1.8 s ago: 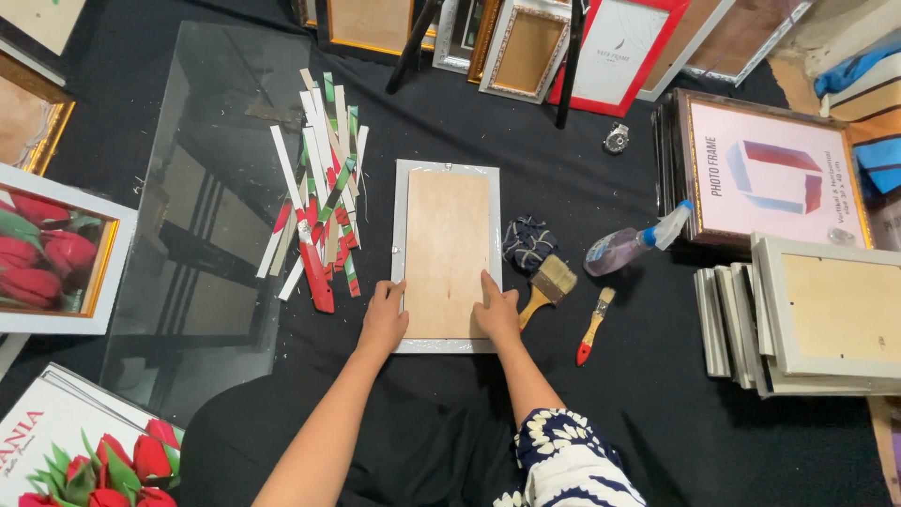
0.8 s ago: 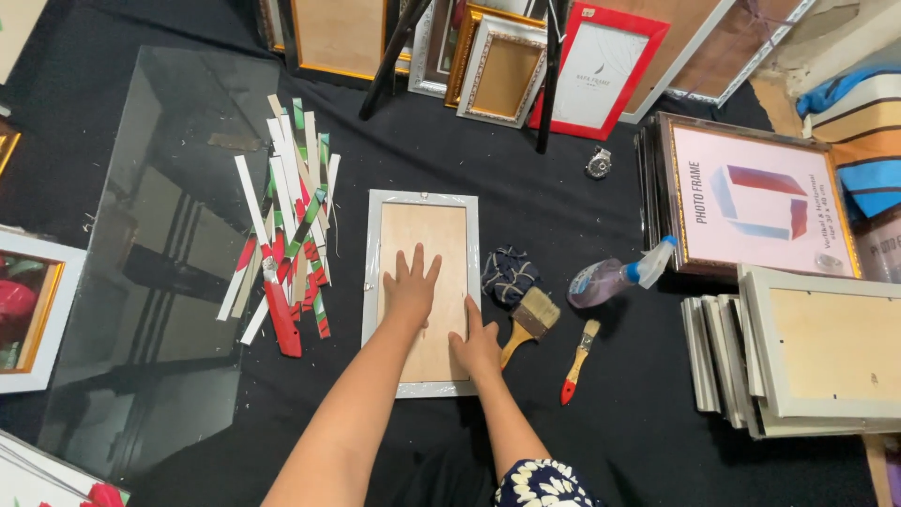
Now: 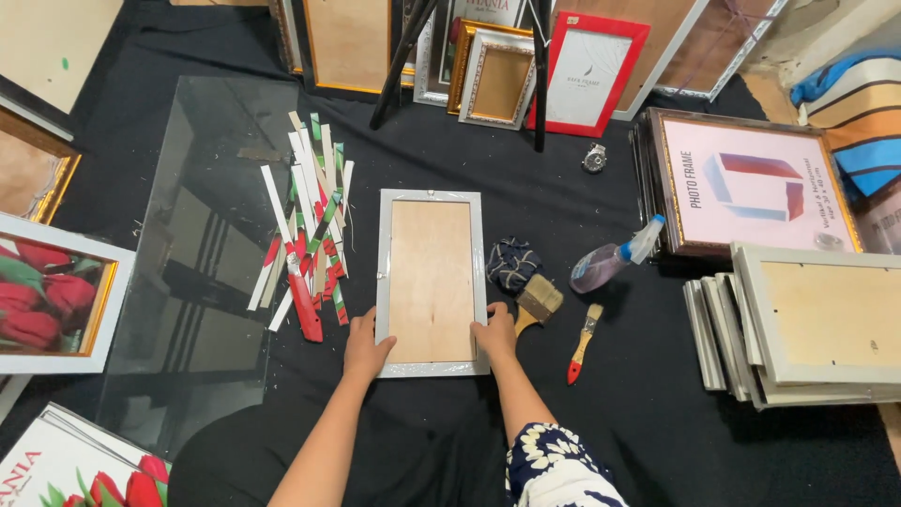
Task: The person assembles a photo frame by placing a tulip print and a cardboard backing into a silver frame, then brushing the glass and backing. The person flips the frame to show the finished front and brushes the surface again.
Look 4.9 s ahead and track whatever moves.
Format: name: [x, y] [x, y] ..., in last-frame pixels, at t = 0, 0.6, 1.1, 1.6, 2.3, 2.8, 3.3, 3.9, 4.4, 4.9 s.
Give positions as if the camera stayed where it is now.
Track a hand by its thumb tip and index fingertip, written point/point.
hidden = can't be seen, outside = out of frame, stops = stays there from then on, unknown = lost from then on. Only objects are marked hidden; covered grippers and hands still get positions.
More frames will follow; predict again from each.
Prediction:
left hand: [393, 337]/[375, 309] [395, 338]/[376, 312] [391, 338]/[377, 309] [390, 339]/[375, 309] [392, 327]/[360, 295] [391, 339]/[361, 307] [415, 364]/[404, 322] [395, 319]/[363, 294] [397, 327]/[372, 296] [398, 326]/[373, 296]
right hand: [472, 325]/[488, 310] [471, 327]/[489, 310] [472, 327]/[489, 309] [470, 329]/[489, 310] [463, 314]/[487, 308] [496, 315]/[498, 314] [430, 365]/[437, 355] [451, 304]/[448, 301] [438, 216]/[434, 203] [437, 217]/[436, 213]

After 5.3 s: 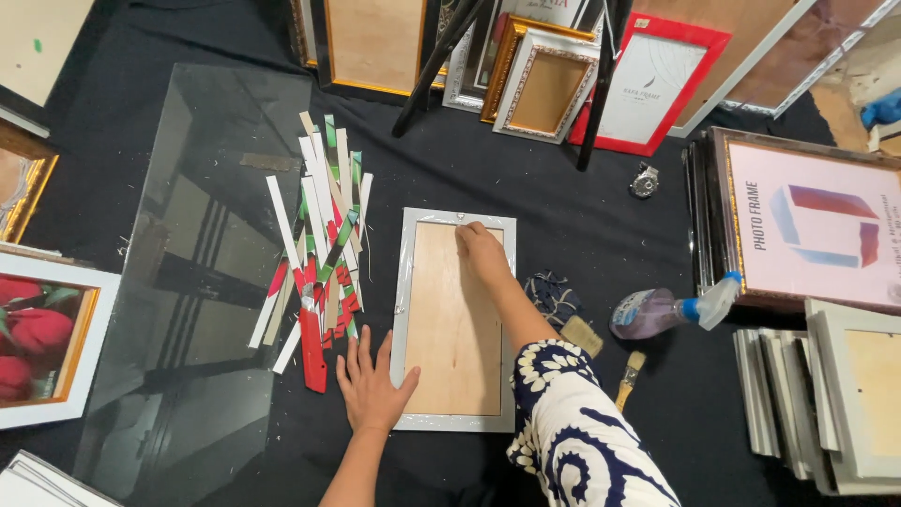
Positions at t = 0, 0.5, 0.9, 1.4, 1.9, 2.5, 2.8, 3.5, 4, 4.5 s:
left hand: [415, 367]/[389, 333] [415, 317]/[398, 291] [428, 316]/[404, 278] [429, 315]/[409, 269] [427, 312]/[410, 267] [418, 387]/[398, 349] [416, 388]/[398, 351] [416, 386]/[405, 367] [418, 394]/[401, 366] [417, 401]/[388, 369]
right hand: [469, 247]/[461, 245] [504, 305]/[512, 286] [489, 294]/[502, 272] [490, 291]/[501, 271] [494, 300]/[504, 270] [485, 396]/[504, 355] [485, 396]/[499, 355] [482, 401]/[502, 355] [444, 404]/[458, 398] [501, 366]/[513, 362]

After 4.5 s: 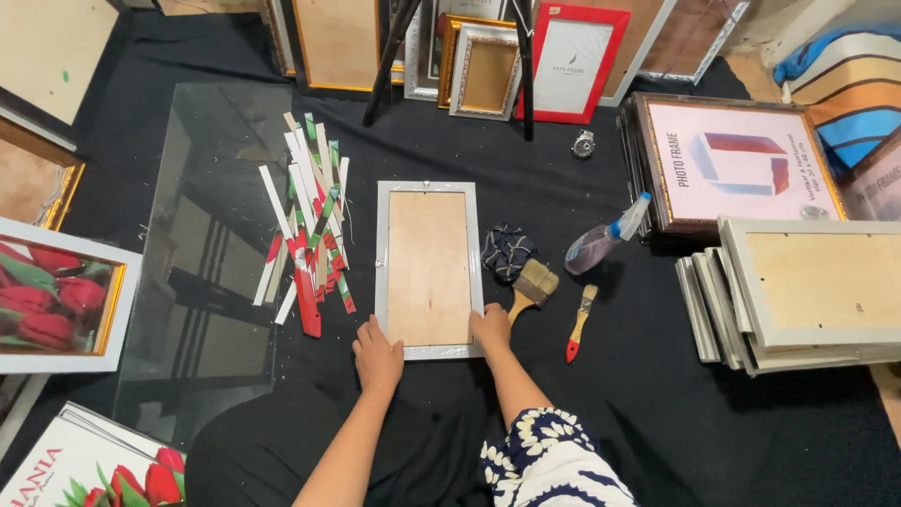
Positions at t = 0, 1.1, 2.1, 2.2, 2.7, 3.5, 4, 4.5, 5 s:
wide paintbrush with red-tipped handle: [528, 292] [528, 292] [426, 301] [409, 343] [442, 288] [507, 202] [452, 186] [397, 230] [482, 255]
left hand: [400, 343]/[372, 318] [402, 345]/[374, 318] [347, 311]/[362, 315] [342, 309]/[365, 312] [369, 303]/[359, 294] [403, 311]/[358, 283] [404, 315]/[359, 283] [403, 313]/[360, 282] [376, 291]/[357, 285]
right hand: [473, 311]/[484, 310] [471, 310]/[480, 302] [430, 305]/[435, 298] [420, 329]/[420, 326] [454, 290]/[454, 287] [495, 207]/[496, 205] [447, 191]/[447, 189] [407, 225]/[409, 222] [478, 262]/[476, 258]

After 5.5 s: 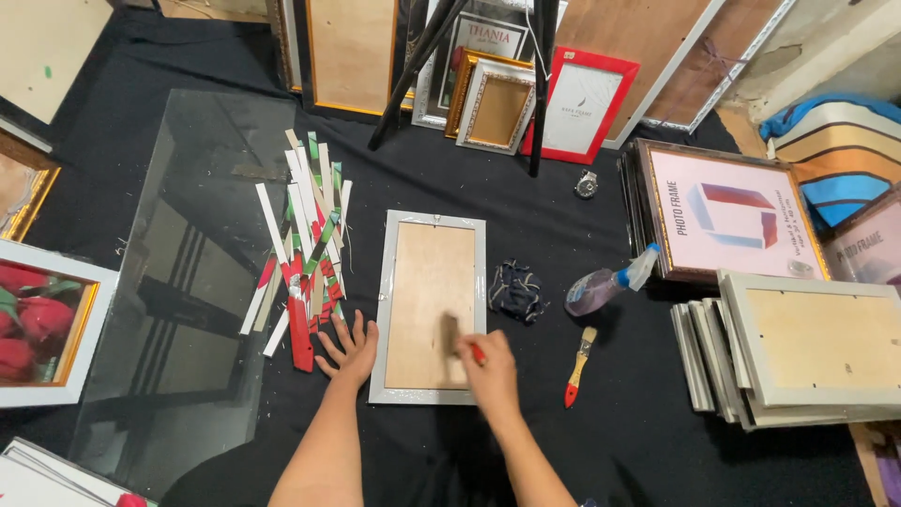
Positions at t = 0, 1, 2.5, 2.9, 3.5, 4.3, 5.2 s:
gold photo frame with silver-grey back: [429, 306] [429, 306] [429, 306] [429, 306] [429, 306] [446, 312] [416, 293]
wide paintbrush with red-tipped handle: [459, 342] [474, 349] [472, 308] [516, 282] [520, 299] stops
left hand: [374, 324]/[356, 311] [381, 322]/[354, 313] [409, 353]/[358, 311] [407, 354]/[357, 312] [393, 335]/[355, 312] [460, 310]/[439, 300] [415, 295]/[404, 288]
right hand: [461, 347]/[458, 342] [489, 348]/[487, 345] [486, 314]/[484, 307] [509, 317]/[506, 307] [463, 339]/[485, 339] [470, 348]/[490, 334] [458, 332]/[454, 338]

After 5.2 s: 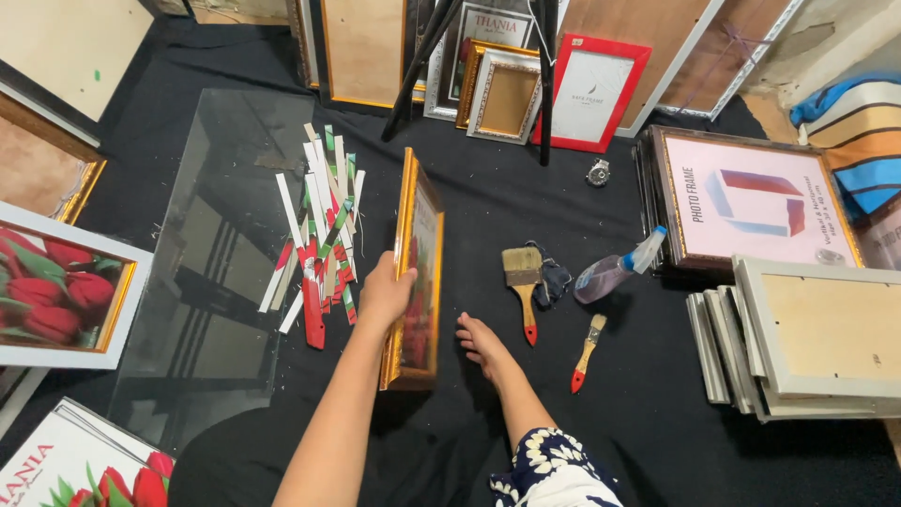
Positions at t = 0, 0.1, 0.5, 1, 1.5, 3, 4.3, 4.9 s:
gold photo frame with silver-grey back: [417, 270] [425, 272] [435, 282] [434, 283] [436, 283] [435, 273] stops
left hand: [414, 271]/[405, 265] [417, 272]/[411, 270] [406, 273]/[408, 272] [398, 290]/[386, 283] [399, 288]/[386, 281] [397, 330]/[388, 329] [398, 327]/[392, 320] [393, 332]/[376, 328]
right hand: [462, 314]/[460, 321] [474, 306]/[464, 316] [478, 309]/[472, 316] [478, 310]/[486, 306] [479, 310]/[489, 303] [466, 316]/[468, 323] [469, 314]/[474, 316] [471, 326]/[484, 314]

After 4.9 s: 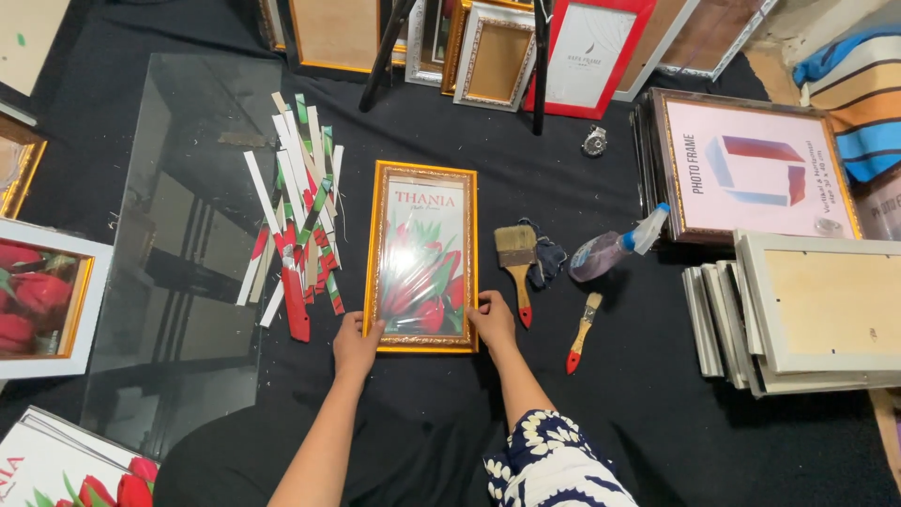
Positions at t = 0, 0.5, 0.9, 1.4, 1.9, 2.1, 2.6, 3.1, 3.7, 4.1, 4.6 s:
wide paintbrush with red-tipped handle: [517, 263] [517, 263] [516, 260] [511, 265] [507, 268] [506, 270] [390, 325] [387, 323] [494, 270] [477, 270] [414, 272]
left hand: [385, 321]/[366, 317] [384, 333]/[366, 312] [366, 303]/[341, 284] [361, 298]/[337, 285] [358, 297]/[335, 284] [358, 297]/[335, 283] [351, 294]/[335, 284] [352, 296]/[334, 284] [356, 296]/[337, 284] [354, 295]/[336, 284] [379, 307]/[333, 283]
right hand: [466, 311]/[479, 297] [466, 315]/[480, 299] [514, 295]/[529, 289] [505, 313]/[522, 304] [510, 268]/[518, 264] [507, 271]/[513, 271] [397, 320]/[399, 316] [392, 325]/[397, 316] [488, 279]/[488, 277] [471, 282]/[471, 276] [421, 291]/[416, 285]

